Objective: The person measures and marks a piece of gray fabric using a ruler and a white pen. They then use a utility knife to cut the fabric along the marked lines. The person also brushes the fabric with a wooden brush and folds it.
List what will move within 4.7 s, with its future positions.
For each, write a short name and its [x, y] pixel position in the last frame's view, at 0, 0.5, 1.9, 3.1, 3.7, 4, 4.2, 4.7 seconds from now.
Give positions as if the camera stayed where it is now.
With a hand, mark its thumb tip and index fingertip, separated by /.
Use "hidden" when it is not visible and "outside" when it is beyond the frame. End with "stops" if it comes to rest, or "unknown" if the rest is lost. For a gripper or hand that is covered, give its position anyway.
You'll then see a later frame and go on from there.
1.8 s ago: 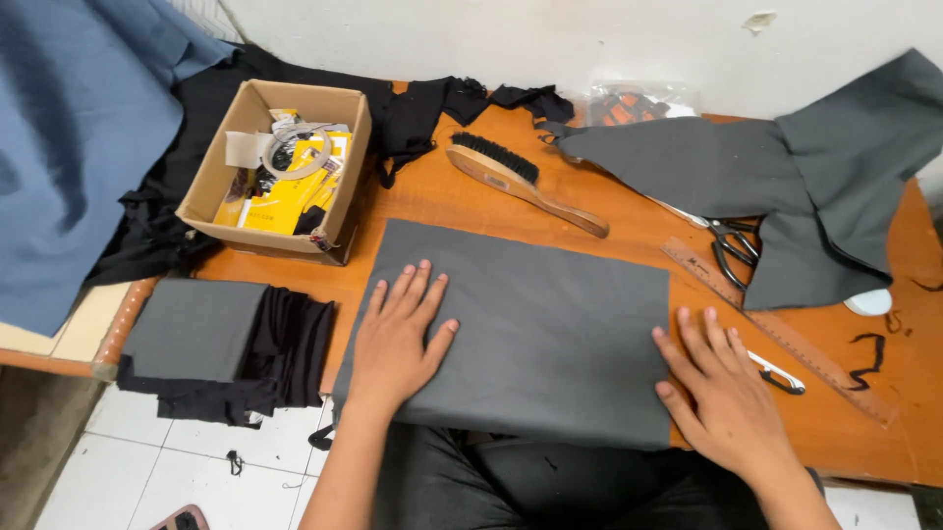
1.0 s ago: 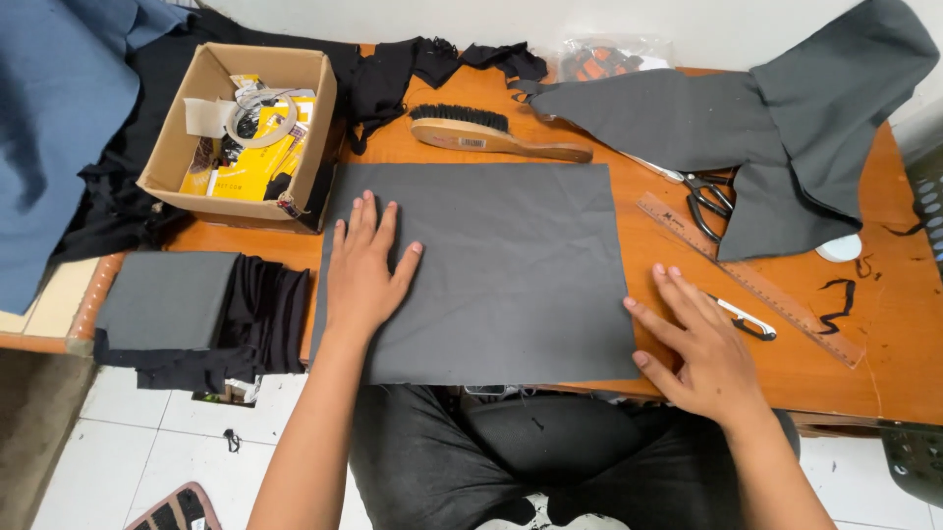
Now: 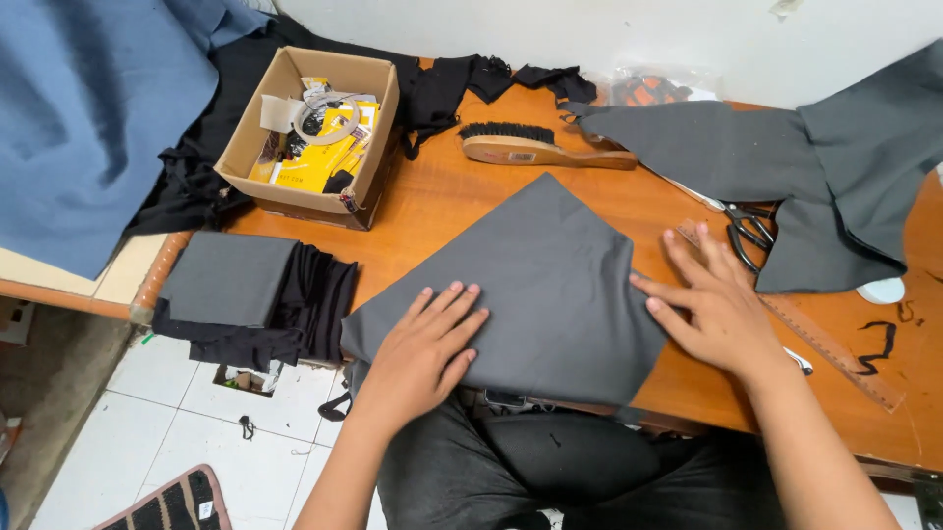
gray rectangular fabric piece: [516, 302] [486, 328] [510, 292] [519, 296] [488, 284] [495, 285] [501, 287] [490, 281]
clear plastic ruler: [793, 318] [793, 318] [793, 318] [792, 304] [568, 286] [589, 338] [590, 334] [578, 296]
left hand: [473, 357]/[481, 322] [486, 350]/[478, 318] [535, 254]/[508, 190] [568, 346]/[569, 276] [526, 285]/[506, 213] [542, 317]/[530, 239] [548, 325]/[536, 241] [532, 291]/[526, 222]
right hand: [657, 302]/[640, 280] [583, 333]/[565, 297] [684, 404]/[668, 354] [902, 408]/[885, 360] [629, 371]/[635, 343] [635, 397]/[640, 369] [640, 393]/[645, 369] [617, 404]/[623, 344]

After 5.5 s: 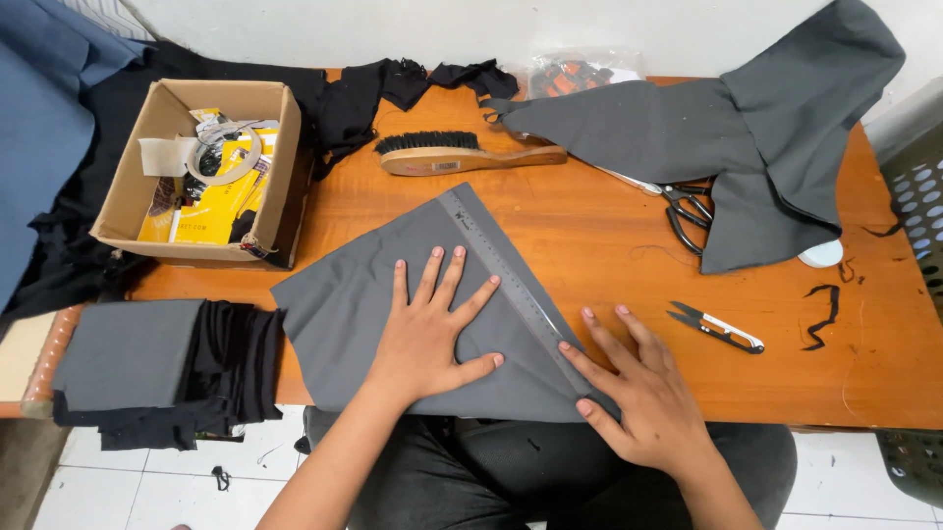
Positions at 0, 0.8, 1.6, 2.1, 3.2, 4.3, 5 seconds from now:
clear plastic ruler: [516, 289] [528, 289] [540, 285] stops
left hand: [503, 360]/[498, 279] [488, 284]/[481, 232] [492, 284]/[486, 230] [492, 285]/[483, 233] [493, 284]/[486, 230] [543, 315]/[486, 231] [557, 337]/[485, 229]
right hand: [578, 402]/[562, 347] [592, 396]/[574, 374] [599, 378]/[589, 366] [603, 380]/[588, 366] [602, 379]/[588, 365] [617, 388]/[611, 392] [628, 376]/[615, 373]

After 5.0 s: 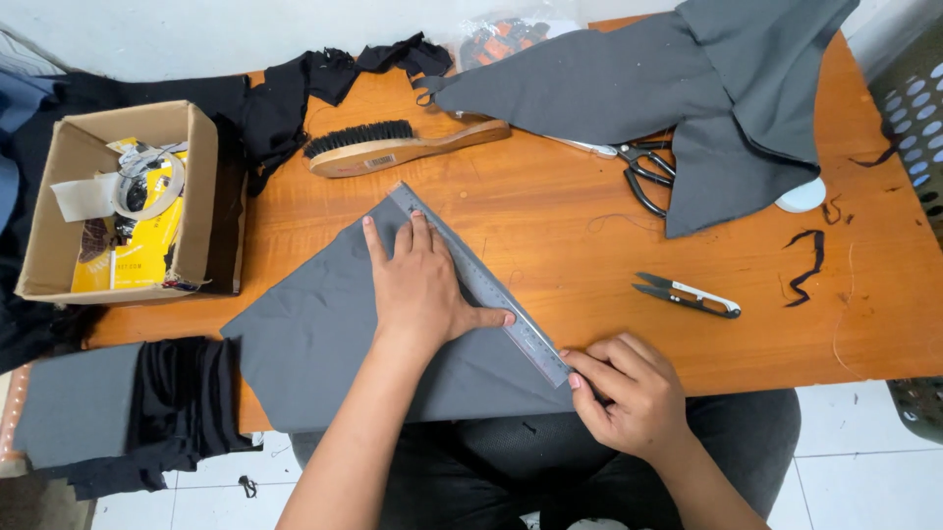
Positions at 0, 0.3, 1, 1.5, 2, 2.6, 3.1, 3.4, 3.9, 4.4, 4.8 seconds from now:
white pen: hidden hidden [563, 139] [466, 209] [451, 196] [454, 201] [489, 246] [471, 225] [460, 169] stops
right hand: [579, 367]/[566, 364] [597, 306]/[591, 294] [585, 153]/[589, 143] [471, 216]/[465, 201] [446, 204]/[446, 192] [448, 203]/[444, 195] [477, 252]/[484, 245] [458, 234]/[470, 229] [469, 188]/[459, 159] [428, 172]/[427, 158] [415, 182]/[423, 183]

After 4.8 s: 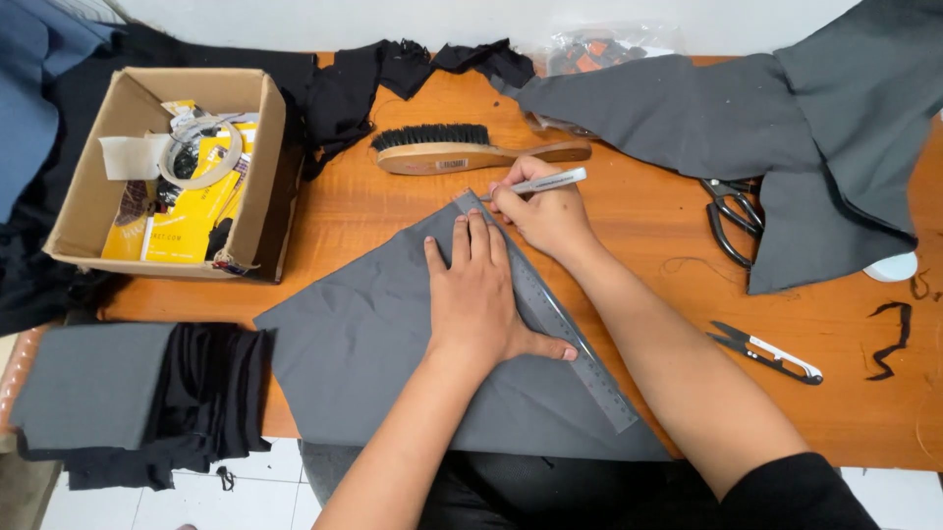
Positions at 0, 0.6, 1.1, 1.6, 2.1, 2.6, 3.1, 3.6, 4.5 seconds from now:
white pen: [535, 184] [546, 191] [564, 199] [559, 201] [568, 206] [577, 199] [570, 202] [561, 196] [556, 190]
right hand: [490, 191]/[496, 193] [499, 202]/[515, 203] [516, 215]/[533, 218] [513, 217]/[531, 218] [520, 241]/[544, 236] [527, 228]/[546, 227] [524, 239]/[544, 233] [514, 229]/[535, 221] [509, 213]/[535, 210]

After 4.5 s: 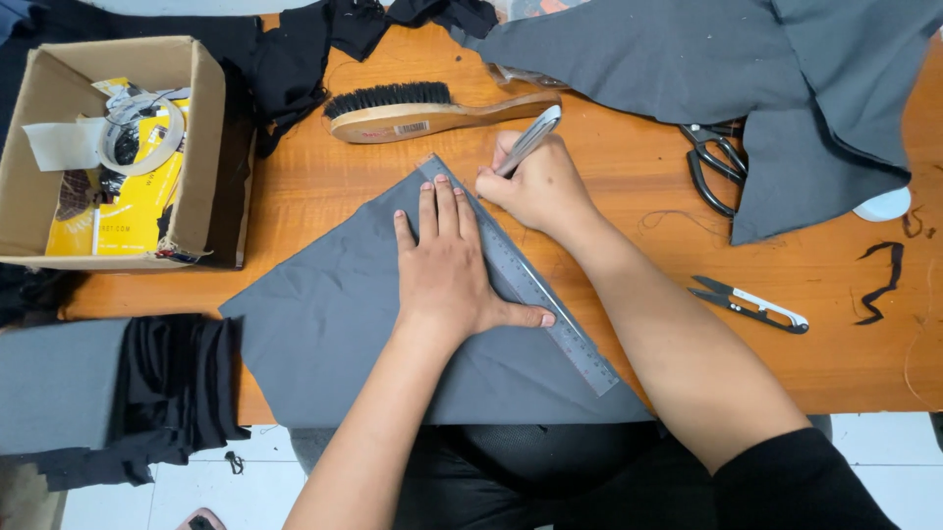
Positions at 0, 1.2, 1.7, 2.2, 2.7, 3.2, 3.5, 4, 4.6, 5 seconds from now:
white pen: [523, 149] [583, 194] [562, 203] [577, 213] [579, 220] [595, 239] [610, 271] [646, 309] [660, 330] [716, 360]
left hand: [553, 331]/[457, 194] [547, 333]/[457, 198] [545, 329]/[457, 196] [543, 328]/[458, 197] [542, 330]/[459, 197] [535, 326]/[458, 196] [529, 324]/[458, 196] [545, 329]/[459, 198] [542, 329]/[460, 198] [554, 334]/[458, 199]
right hand: [475, 178]/[503, 172] [517, 205]/[537, 215] [505, 216]/[530, 221] [517, 238]/[546, 237] [528, 252]/[555, 249] [538, 265]/[571, 269] [550, 279]/[584, 292] [572, 307]/[610, 322] [586, 328]/[629, 343] [639, 325]/[636, 319]

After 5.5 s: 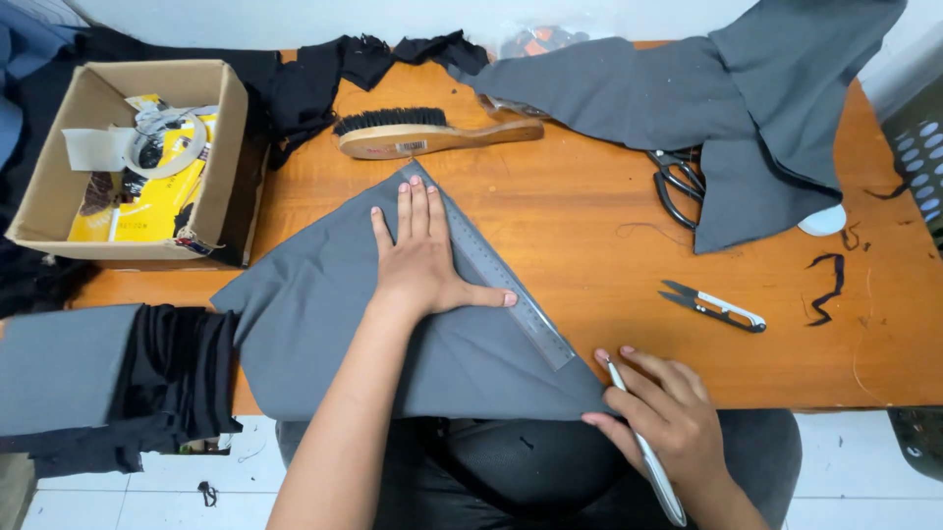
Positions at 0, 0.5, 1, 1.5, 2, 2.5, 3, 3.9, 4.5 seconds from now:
clear plastic ruler: [488, 266] [458, 243] [457, 242] [458, 242] [459, 240] [455, 237] [452, 238] [454, 238] [460, 240]
white pen: [644, 442] [620, 432] [618, 424] [621, 428] [635, 322] [552, 231] [567, 247] [595, 328] [611, 333]
left hand: [517, 308]/[427, 186] [485, 273]/[394, 163] [485, 273]/[394, 163] [487, 272]/[396, 163] [490, 275]/[400, 168] stops
right hand: [581, 411]/[615, 409] [568, 407]/[591, 407] [567, 406]/[587, 398] [566, 404]/[585, 397] [648, 298]/[567, 270] [497, 249]/[503, 253] [514, 260]/[524, 268] [544, 310]/[553, 297] [556, 324]/[575, 310]

